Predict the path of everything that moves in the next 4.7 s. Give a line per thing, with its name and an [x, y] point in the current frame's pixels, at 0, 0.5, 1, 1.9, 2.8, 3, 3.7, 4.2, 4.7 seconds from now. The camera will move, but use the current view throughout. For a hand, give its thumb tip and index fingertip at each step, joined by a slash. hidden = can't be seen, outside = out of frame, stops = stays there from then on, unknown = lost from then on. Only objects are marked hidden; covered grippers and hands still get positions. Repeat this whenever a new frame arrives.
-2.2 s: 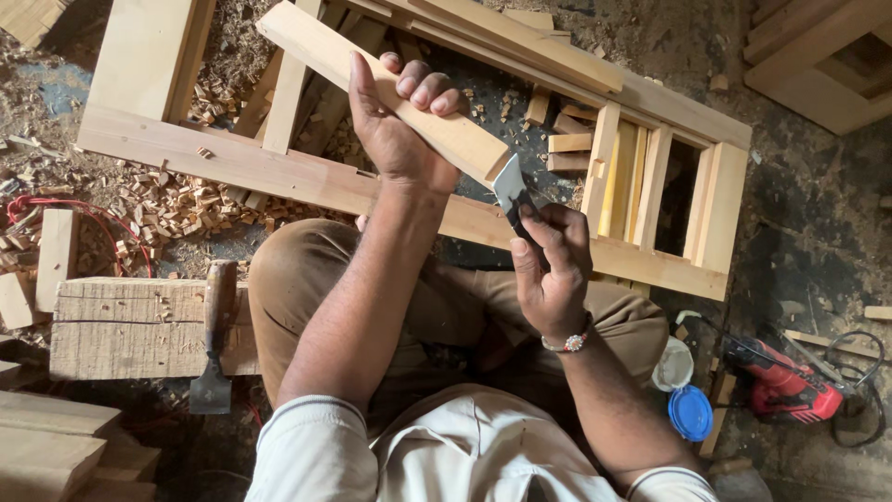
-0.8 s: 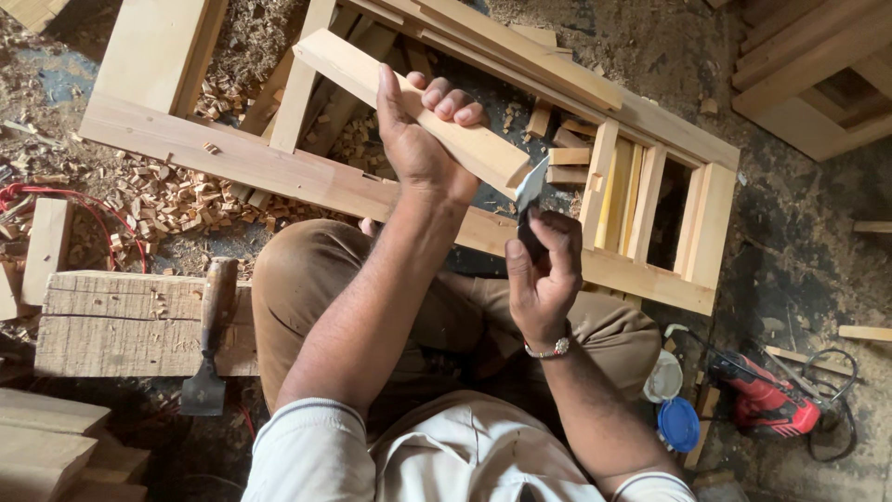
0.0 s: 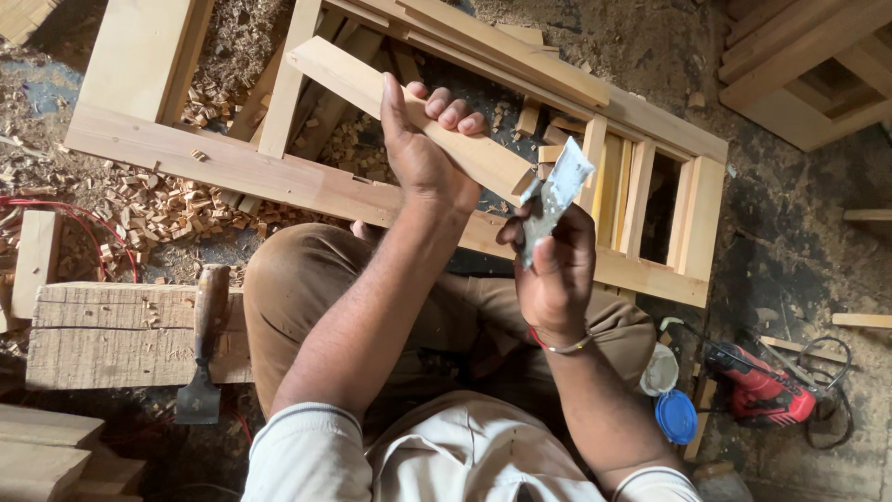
short wooden slat: [413, 119] [395, 109] [419, 106] [449, 99] [492, 128] [488, 129] [483, 128] [475, 113] [486, 126]
metal glue scraper blade: [553, 199] [524, 227] [570, 231] [580, 243] [588, 213] [602, 204] [604, 217] [628, 192] [569, 251]
left hand: [381, 77]/[416, 96] [351, 68]/[393, 83] [391, 64]/[424, 83] [442, 75]/[469, 84] [492, 102]/[504, 113] [488, 102]/[499, 113] [479, 98]/[487, 110] [462, 86]/[491, 75] [461, 81]/[513, 48]
right hand: [545, 244]/[551, 205] [523, 263]/[523, 234] [595, 256]/[591, 228] [590, 272]/[597, 243] [579, 220]/[560, 217] [588, 215]/[564, 212] [596, 216]/[568, 213] [630, 242]/[640, 210] [594, 268]/[575, 244]

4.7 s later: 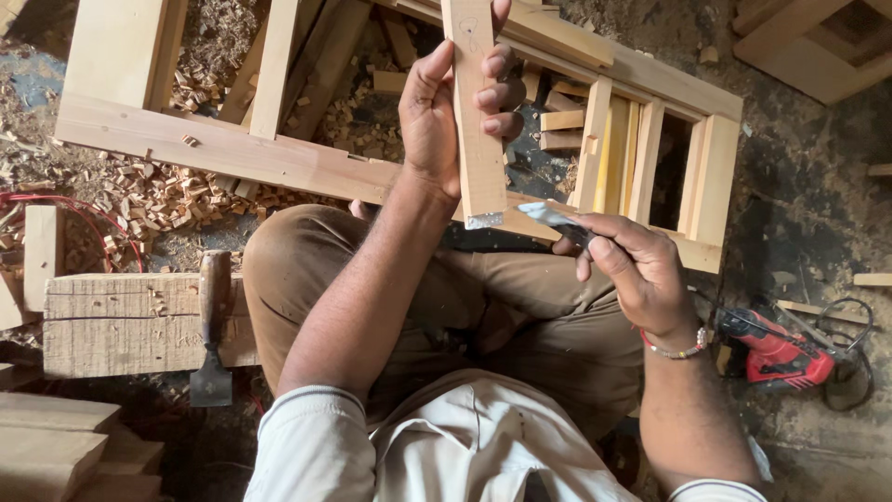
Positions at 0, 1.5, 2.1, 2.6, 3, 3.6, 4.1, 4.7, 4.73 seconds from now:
short wooden slat: [475, 95] [448, 96] [446, 86] [446, 89] [445, 81] [552, 144] [563, 150] [526, 157] [524, 158]
metal glue scraper blade: [569, 227] [573, 260] [564, 260] [552, 253] [584, 224] [656, 169] [616, 179] [728, 199] [727, 196]
left hand: [445, 45]/[502, 5] [413, 32]/[459, 46] [412, 48]/[454, 36] [411, 54]/[457, 47] [403, 37]/[466, 44] [561, 158]/[567, 142] [552, 174]/[567, 146] [544, 176]/[542, 143] [543, 177]/[541, 144]
right hand: [595, 244]/[575, 219] [531, 271]/[527, 260] [531, 261]/[535, 253] [522, 258]/[523, 249] [560, 247]/[555, 229] [643, 221]/[646, 176] [588, 217]/[631, 179] [737, 219]/[719, 189] [748, 217]/[728, 187]

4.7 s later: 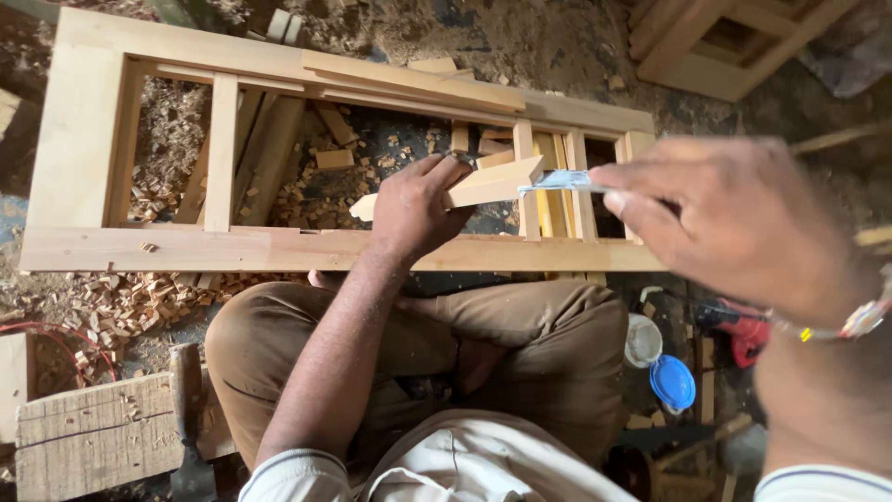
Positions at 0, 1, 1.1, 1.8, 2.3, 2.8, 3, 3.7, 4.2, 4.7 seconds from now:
short wooden slat: [450, 190] [458, 229] [461, 228] [453, 175] [441, 180] [436, 172] [426, 159] [290, 152] [309, 165] [305, 167]
metal glue scraper blade: [602, 184] [623, 167] [625, 164] [604, 168] [565, 190] [589, 159] [564, 188] [480, 220] stops
left hand: [472, 202]/[461, 175] [484, 262]/[485, 218] [485, 261]/[484, 214] [481, 195]/[460, 175] [463, 184]/[446, 165] [463, 185]/[443, 177] [456, 176]/[442, 165] [305, 156]/[282, 139] [308, 174]/[299, 173] [305, 173]/[299, 169]
right hand: [621, 197]/[603, 176] [643, 184]/[607, 180] [635, 181]/[602, 176] [602, 193]/[610, 153] [571, 215]/[567, 179] [616, 195]/[609, 166] [579, 205]/[568, 184] [496, 235]/[487, 223] stops

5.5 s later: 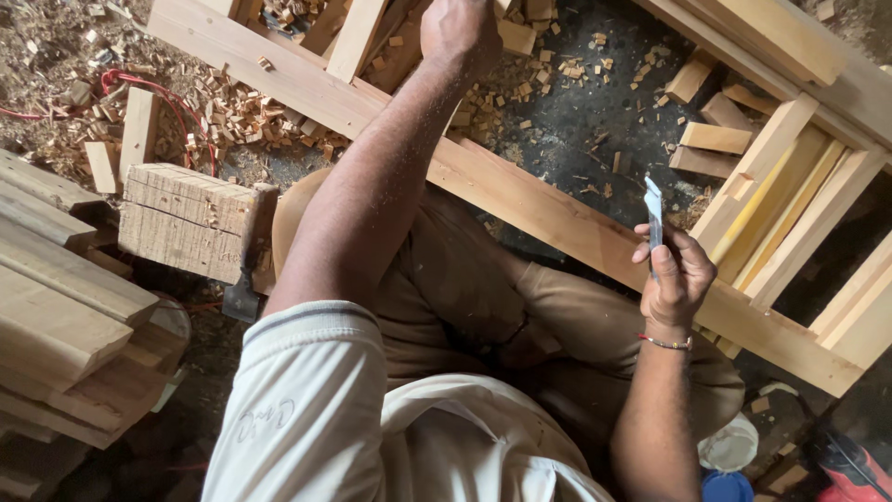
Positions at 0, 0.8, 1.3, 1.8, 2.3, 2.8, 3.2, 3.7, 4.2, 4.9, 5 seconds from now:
short wooden slat: [477, 35] hidden hidden outside outside stops
short wooden slat: [362, 17] [362, 17] [362, 17] [362, 17] [362, 17] outside outside [488, 108] [442, 133] [406, 135] [404, 142]
metal glue scraper blade: [655, 223] [655, 216] [661, 217] [660, 202] [653, 210] [680, 216] [670, 212] [648, 263] [556, 274] [585, 337] [590, 336]
right hand: [661, 248]/[658, 223] [662, 241]/[661, 216] [668, 239]/[663, 216] [667, 234]/[666, 208] [661, 238]/[660, 213] [696, 231]/[683, 212] [685, 234]/[667, 211] [604, 304]/[654, 279] [524, 288]/[557, 284] [577, 369]/[577, 332] [583, 371]/[582, 334]

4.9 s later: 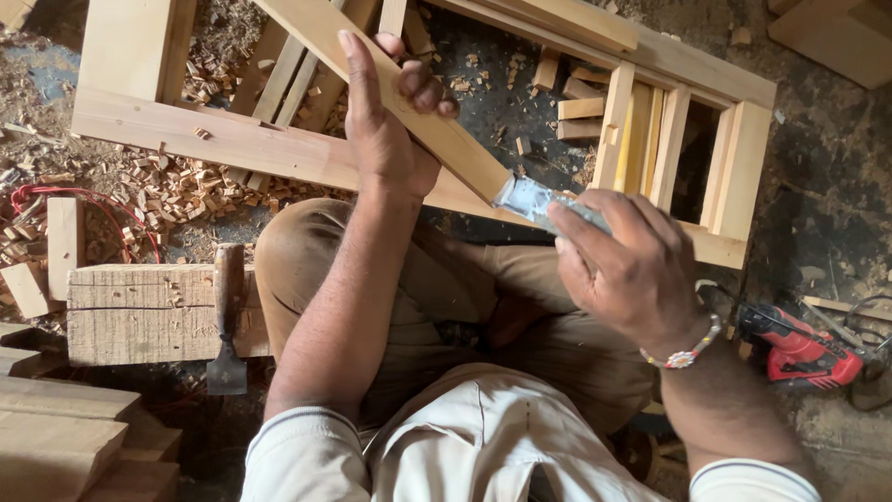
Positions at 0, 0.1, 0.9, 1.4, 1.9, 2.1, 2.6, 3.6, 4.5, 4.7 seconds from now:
short wooden slat: [382, 92] [386, 89] [361, 79] [382, 101] [391, 102] [399, 111] [388, 107] [474, 132] [491, 114] [515, 112]
metal glue scraper blade: [557, 211] [561, 206] [569, 202] [548, 219] [592, 205] [575, 210] [604, 235] [692, 172] [717, 142] [688, 151]
left hand: [343, 42]/[394, 49] [350, 43]/[400, 48] [332, 48]/[382, 53] [323, 53]/[373, 53] [339, 43]/[403, 48] [340, 39]/[405, 45] [320, 41]/[389, 47] [502, 157]/[502, 104] [534, 130]/[497, 97] [535, 123]/[515, 89]
right hand: [561, 242]/[551, 206] [566, 238]/[555, 205] [569, 228]/[561, 196] [553, 252]/[550, 218] [616, 215]/[591, 195] [614, 218]/[585, 202] [650, 235]/[613, 227] [690, 187]/[692, 169] [677, 181]/[747, 138] [680, 174]/[701, 148]

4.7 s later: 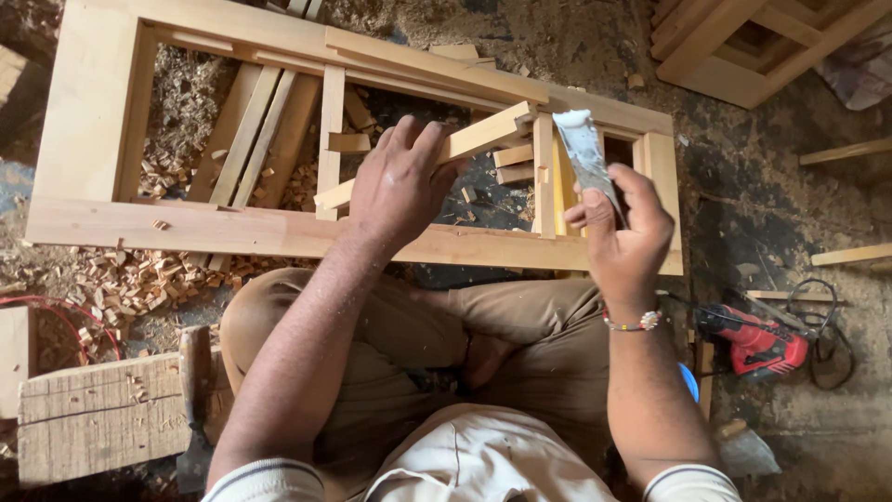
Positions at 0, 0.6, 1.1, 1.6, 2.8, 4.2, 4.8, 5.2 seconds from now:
short wooden slat: [428, 153] [439, 154] [415, 177] [405, 188] [402, 185] [418, 155] [418, 170] [403, 182]
metal glue scraper blade: [590, 167] [534, 159] [577, 167] [589, 158] [602, 160] [540, 179] [590, 145] [584, 140]
left hand: [463, 164]/[440, 138] [455, 162]/[455, 118] [474, 186]/[444, 143] [468, 204]/[449, 151] [463, 205]/[442, 152] [451, 165]/[442, 123] [455, 189]/[441, 134] [455, 200]/[443, 146]
right hand: [588, 187]/[600, 163] [532, 202]/[540, 166] [603, 208]/[591, 172] [608, 178]/[579, 164] [628, 170]/[591, 168] [558, 229]/[556, 188] [610, 160]/[580, 149] [580, 158]/[559, 156]

